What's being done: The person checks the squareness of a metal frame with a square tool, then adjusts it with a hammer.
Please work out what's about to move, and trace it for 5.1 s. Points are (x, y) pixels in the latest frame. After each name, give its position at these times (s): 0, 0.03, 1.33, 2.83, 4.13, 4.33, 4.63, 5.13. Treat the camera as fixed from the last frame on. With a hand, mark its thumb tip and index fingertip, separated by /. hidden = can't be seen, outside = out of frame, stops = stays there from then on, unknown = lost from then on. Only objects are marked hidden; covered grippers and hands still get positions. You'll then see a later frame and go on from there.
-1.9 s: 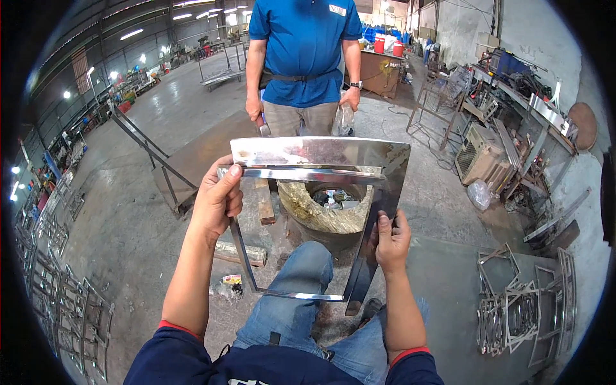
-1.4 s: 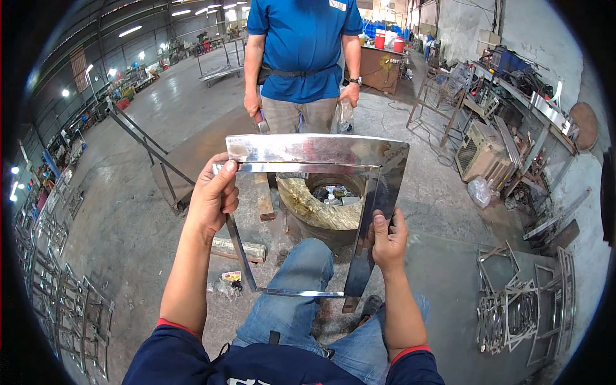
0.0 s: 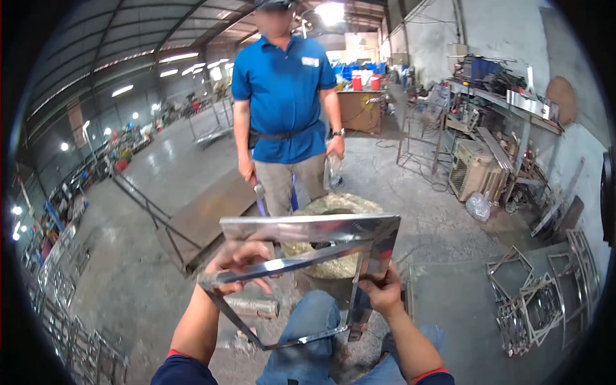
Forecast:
rectangular steel tube frame: (289, 294) (290, 291) (320, 269) (314, 261) (339, 299) (349, 291) (405, 295) (469, 346)
L-shaped steel square tool: (381, 232) (383, 230) (413, 211) (386, 200) hidden hidden hidden hidden
left hand: (244, 286)/(253, 259) (255, 291)/(267, 266) (271, 238)/(272, 215) (270, 199)/(272, 204) (267, 234)/(262, 248) (281, 226)/(283, 233) (359, 257)/(365, 245) (450, 325)/(447, 318)
right hand: (361, 282)/(372, 266) (363, 282)/(373, 267) (394, 264)/(401, 253) (372, 254)/(380, 238) unknown

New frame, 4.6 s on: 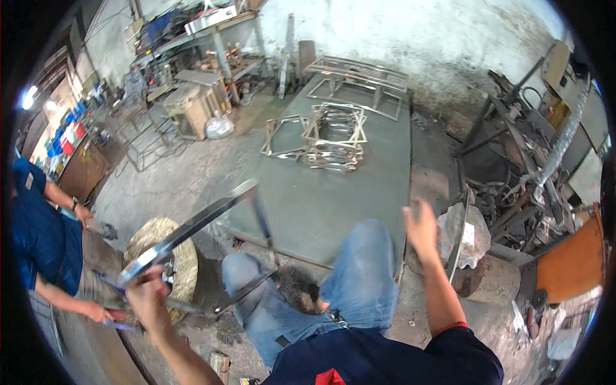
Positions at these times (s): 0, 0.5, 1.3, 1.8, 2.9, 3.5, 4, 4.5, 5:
rectangular steel tube frame: (204, 255) (308, 205) (328, 215) (329, 215) (147, 377) outside outside stops
left hand: (153, 281)/(149, 269) (275, 216)/(268, 216) (299, 233)/(293, 230) (298, 233)/(294, 231) unknown
right hand: (405, 216)/(414, 206) (331, 231)/(334, 237) (341, 244)/(350, 246) (343, 245)/(351, 245) (174, 340)/(178, 346) outside (235, 372)/(239, 366) (244, 378)/(242, 369) (268, 366)/(261, 358)

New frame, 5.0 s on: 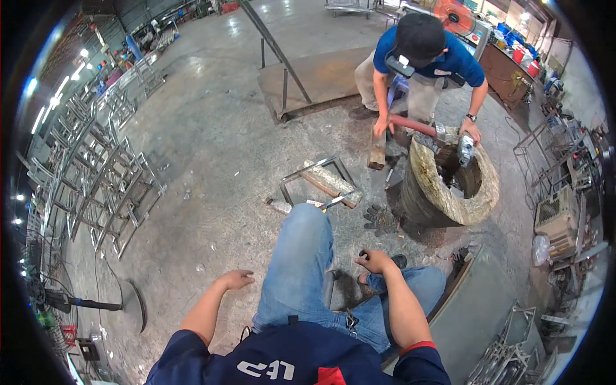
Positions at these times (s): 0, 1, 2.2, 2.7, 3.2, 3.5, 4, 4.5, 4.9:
left hand: (255, 281)/(253, 273) (358, 273)/(357, 268) (363, 276)/(365, 269) (361, 276)/(367, 269) (360, 277)/(366, 273) (376, 291)/(392, 296) (375, 311)/(385, 297) (334, 198)/(328, 196) (338, 215)/(331, 207)
right hand: (358, 261)/(364, 255) (354, 238)/(358, 232) (350, 241)/(357, 236) (351, 242)/(357, 237) (351, 243)/(357, 238) (357, 234)/(360, 226) (406, 256)/(411, 250) (442, 321)/(449, 320) (434, 356)/(436, 358)

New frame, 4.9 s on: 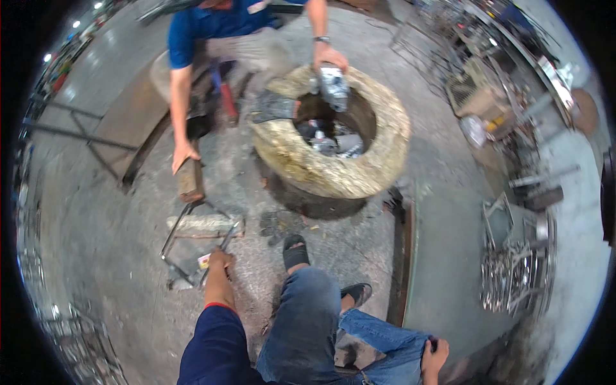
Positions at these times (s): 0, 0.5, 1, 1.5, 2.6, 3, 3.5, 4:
rectangular steel tube frame: (201, 244) (171, 244) (486, 328) (452, 320) (459, 308) stops
left hand: (231, 255)/(218, 249) (154, 235)/(152, 243) unknown
right hand: (429, 344)/(434, 342) (421, 346)/(427, 341) outside/(432, 381) (450, 345)/(449, 349) (413, 330)/(417, 327) stops

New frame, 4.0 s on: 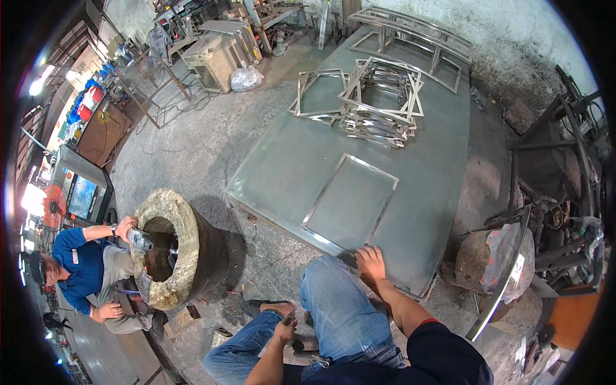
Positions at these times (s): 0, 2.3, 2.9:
rectangular steel tube frame: (351, 205) hidden (154, 331)

